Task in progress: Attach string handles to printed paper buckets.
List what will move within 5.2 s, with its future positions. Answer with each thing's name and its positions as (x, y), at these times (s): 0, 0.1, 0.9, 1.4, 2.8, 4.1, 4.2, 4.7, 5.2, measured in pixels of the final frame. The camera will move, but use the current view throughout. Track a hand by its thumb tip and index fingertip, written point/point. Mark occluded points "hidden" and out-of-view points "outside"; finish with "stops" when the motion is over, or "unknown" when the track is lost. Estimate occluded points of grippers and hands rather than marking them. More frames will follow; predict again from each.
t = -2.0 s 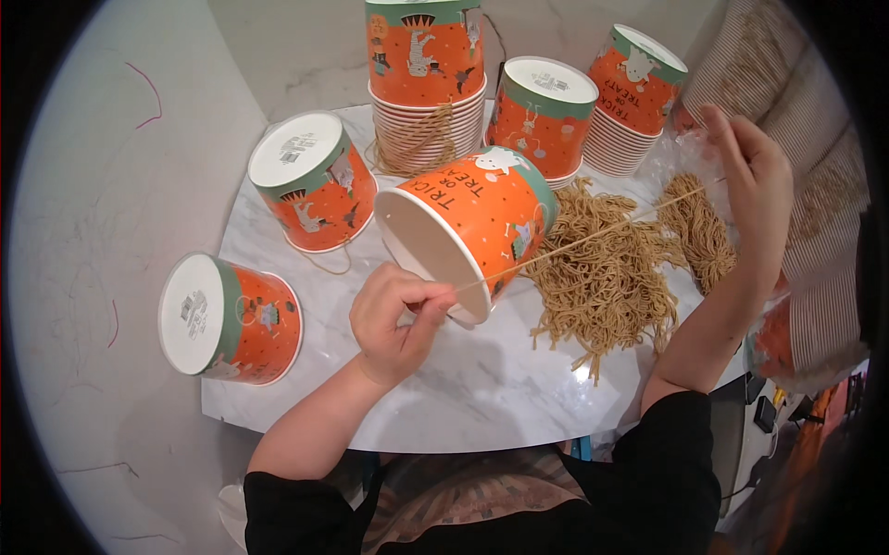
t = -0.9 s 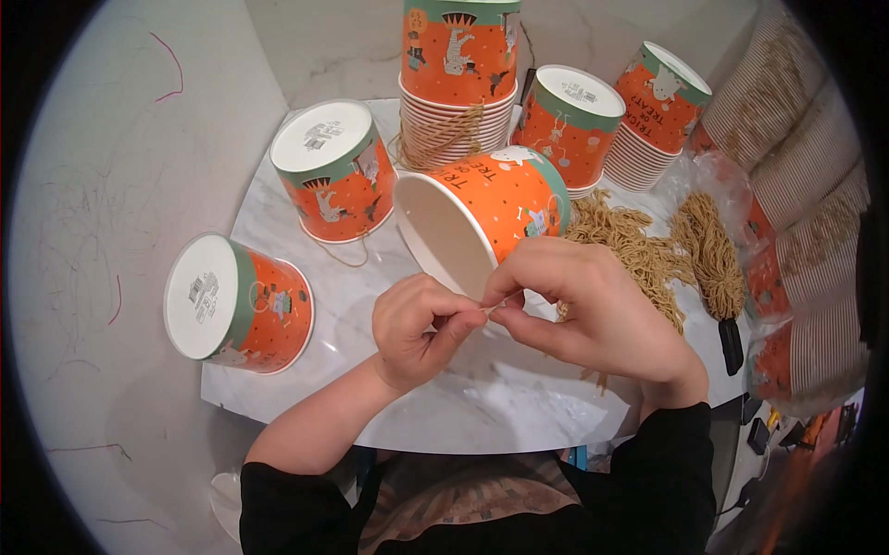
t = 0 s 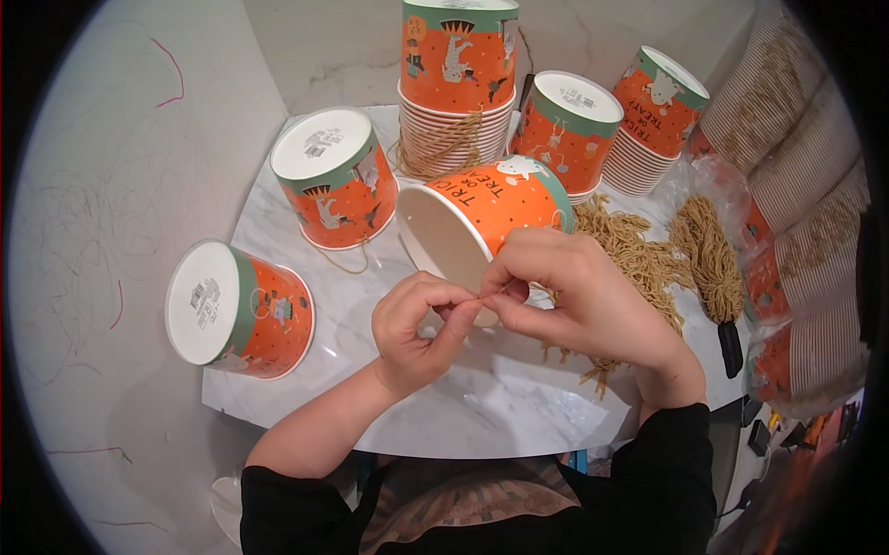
orange printed paper bucket: (481, 229) (481, 229) (468, 222) (446, 241) (447, 246) (470, 250) (481, 246) (511, 248) (510, 242)
piece of tan string: (481, 298) (486, 294) (510, 254) (524, 284) (476, 281) (495, 250) (490, 255) (484, 270) (487, 261)
left hand: (475, 304)/(465, 301) (470, 303)/(463, 303) (492, 308)/(471, 245) (497, 329)/(427, 230) (451, 289)/(465, 273) (450, 302)/(447, 292) (454, 303)/(449, 291) (457, 295)/(477, 272) (462, 294)/(494, 250)
right hand: (499, 311)/(506, 293) (499, 310)/(504, 292) (512, 262)/(516, 251) (502, 290)/(500, 273) (490, 294)/(494, 271) (490, 303)/(478, 269) (497, 310)/(476, 283) (503, 346)/(497, 333) (520, 341)/(507, 322)

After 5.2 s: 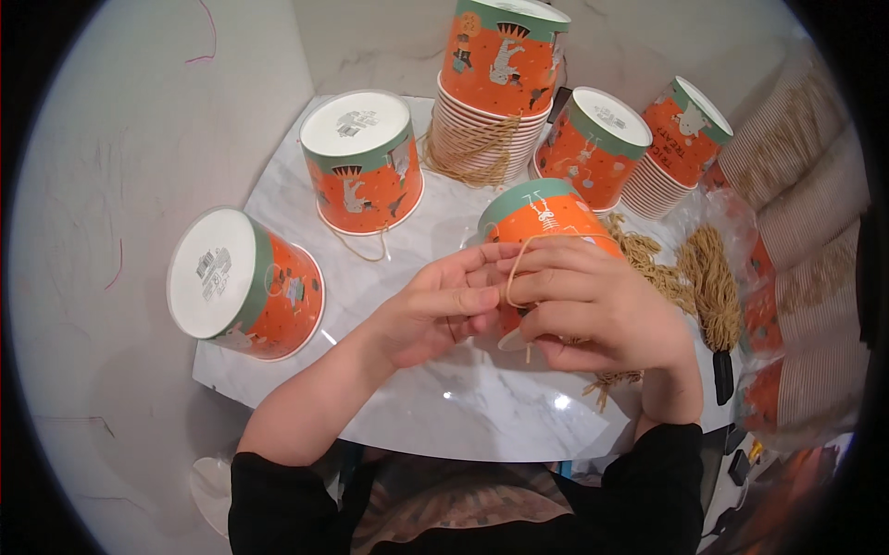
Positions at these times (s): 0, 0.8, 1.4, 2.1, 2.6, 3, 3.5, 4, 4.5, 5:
orange printed paper bucket: (547, 247) (564, 256) (566, 258) (556, 272) (551, 267) (542, 267) (533, 267) stops
piece of tan string: (517, 264) (530, 278) (442, 267) (496, 296) (449, 312) (458, 302) (463, 302) (482, 291) (481, 282) (454, 287)
left hand: (490, 293)/(520, 254) (520, 352)/(506, 334) (511, 310)/(518, 274) (504, 307)/(503, 293) (499, 310)/(501, 297) (498, 302)/(496, 286) (494, 312)/(510, 293) (491, 308)/(499, 296) (493, 293)/(504, 281) (499, 298)/(500, 283)
right hand: (541, 345)/(532, 325) (555, 360)/(553, 347) (588, 305)/(581, 304) (564, 280)/(558, 258) (558, 304)/(539, 260) (539, 304)/(523, 268) (538, 309)/(538, 293) (527, 321)/(531, 306) (517, 319)/(520, 295) (513, 321)/(514, 305)

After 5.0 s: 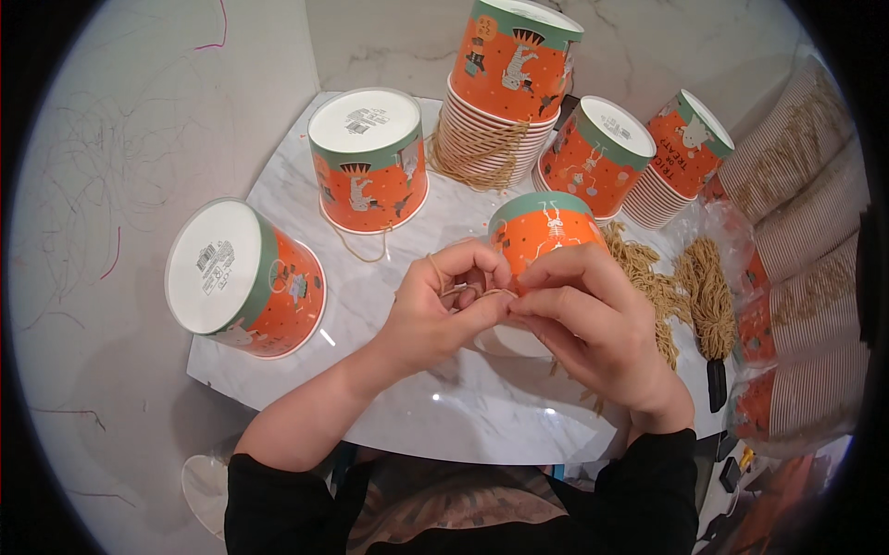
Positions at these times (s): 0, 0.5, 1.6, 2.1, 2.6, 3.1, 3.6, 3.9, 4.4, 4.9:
piece of tan string: (461, 289) (457, 305) (447, 303) (454, 298) (516, 284) (498, 280) (492, 284) (501, 291) (472, 288) (473, 293)
left hand: (505, 302)/(506, 286) (501, 306)/(502, 292) (495, 296)/(494, 284) (491, 290)/(482, 268) (495, 300)/(507, 288) (498, 295)/(497, 288) (488, 292)/(489, 282) (487, 292)/(478, 290) (489, 284)/(480, 280) (492, 296)/(471, 263)
right hand: (519, 325)/(522, 308) (525, 326)/(524, 310) (520, 306)/(535, 289) (522, 300)/(522, 281) (541, 294)/(542, 278) (528, 293)/(534, 281) (534, 300)/(541, 284) (545, 295)/(553, 281) (560, 295)/(566, 286) (538, 302)/(547, 288)

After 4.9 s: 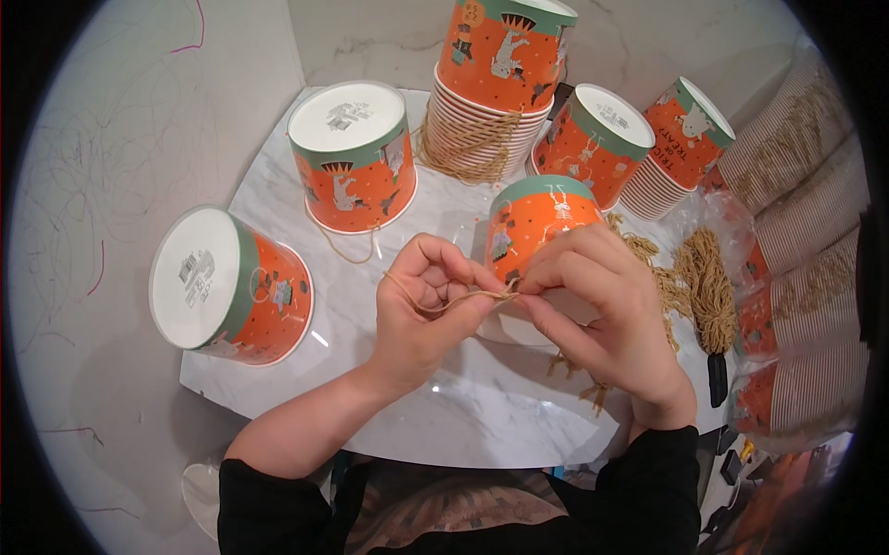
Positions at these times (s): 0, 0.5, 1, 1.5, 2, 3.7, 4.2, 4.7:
orange printed paper bucket: (542, 257) (543, 256) (546, 259) (560, 256) (559, 255) (569, 273) (564, 281) (564, 280)
left hand: (484, 299)/(461, 265) (484, 295)/(465, 266) (496, 293)/(472, 259) (496, 304)/(482, 279) (498, 308)/(488, 297) (480, 312)/(457, 297) (448, 281)/(403, 267) (447, 283)/(410, 264)
right hand: (533, 306)/(542, 291) (533, 303)/(544, 290) (524, 305)/(534, 283) (540, 310)/(544, 303) (543, 312)/(546, 303) (562, 339)/(566, 328) (595, 324)/(602, 312) (576, 326)/(585, 312)

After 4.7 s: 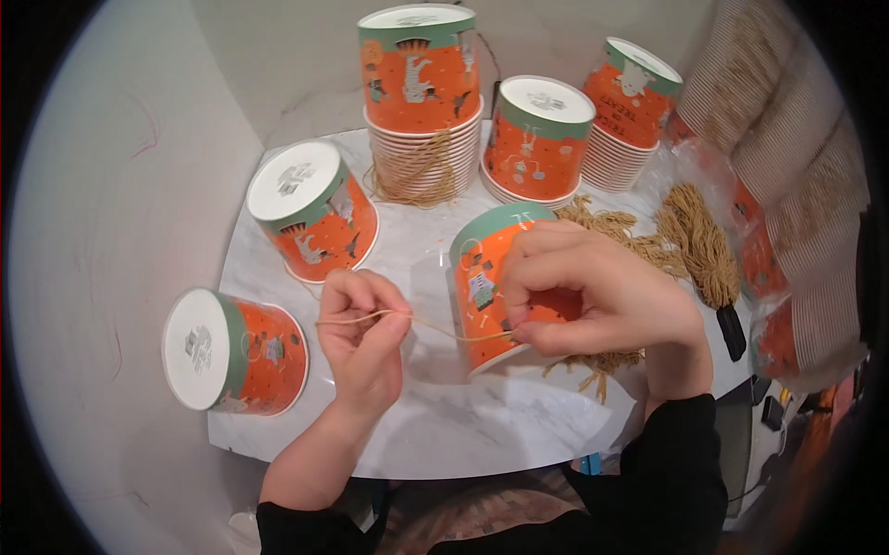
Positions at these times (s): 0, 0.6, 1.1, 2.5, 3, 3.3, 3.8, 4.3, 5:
orange printed paper bucket: (520, 283) (533, 285) (540, 288) (513, 274) stops
piece of tan string: (414, 318) (423, 317) (439, 313) hidden (438, 374) (423, 377) (423, 402) (450, 344) (439, 378)
left hand: (401, 314)/(365, 304) (385, 316)/(339, 311) (387, 311)/(359, 303) (455, 340)/(444, 345) (457, 337)/(440, 352) (444, 334)/(427, 352) (437, 329)/(421, 343) (439, 384)/(438, 336) (440, 368)/(423, 366)
right hand: (530, 328)/(538, 311) (544, 324)/(552, 307) (583, 305)/(563, 260) (427, 440)/(408, 428) (430, 454)/(414, 436) (429, 477)/(416, 461) (453, 536)/(433, 523) (486, 331)/(510, 301) (482, 394)/(480, 378)

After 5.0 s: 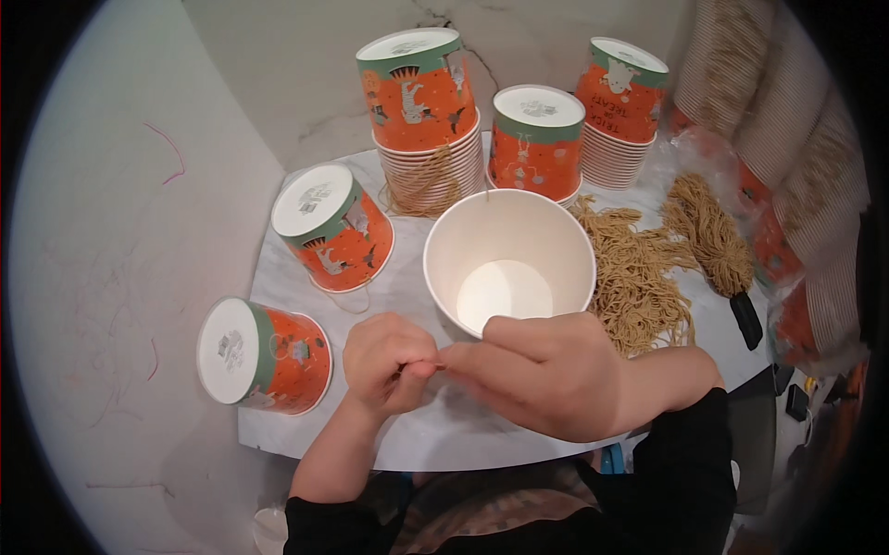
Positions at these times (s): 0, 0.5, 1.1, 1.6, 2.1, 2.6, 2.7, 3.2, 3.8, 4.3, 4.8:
orange printed paper bucket: (508, 268) (510, 263) (441, 250) (443, 262) (445, 261) (458, 258) (459, 259) (466, 259) (459, 273) (451, 266) (453, 267)
piece of tan string: (439, 365) (497, 393) (462, 307) (468, 297) (470, 318) (449, 317) (450, 318) (466, 316) (481, 281) (477, 294) (490, 320)
left hand: (442, 357)/(429, 357) (500, 343)/(523, 322) (464, 320)/(433, 301) (479, 338)/(442, 291) (470, 329)/(461, 308) (440, 324)/(443, 319) (441, 328)/(445, 320) (441, 324)/(442, 329) (453, 336)/(435, 273) (467, 344)/(437, 281) (469, 341)/(454, 289)
right hand: (477, 378)/(471, 361) (485, 484)/(480, 472) (485, 312)/(489, 298) (492, 306)/(483, 293) (496, 322)/(487, 311) (456, 314)/(466, 310) (456, 315)/(464, 312) (463, 332)/(464, 320) (470, 291)/(473, 275) (476, 299)/(476, 282) (483, 302)/(477, 289)

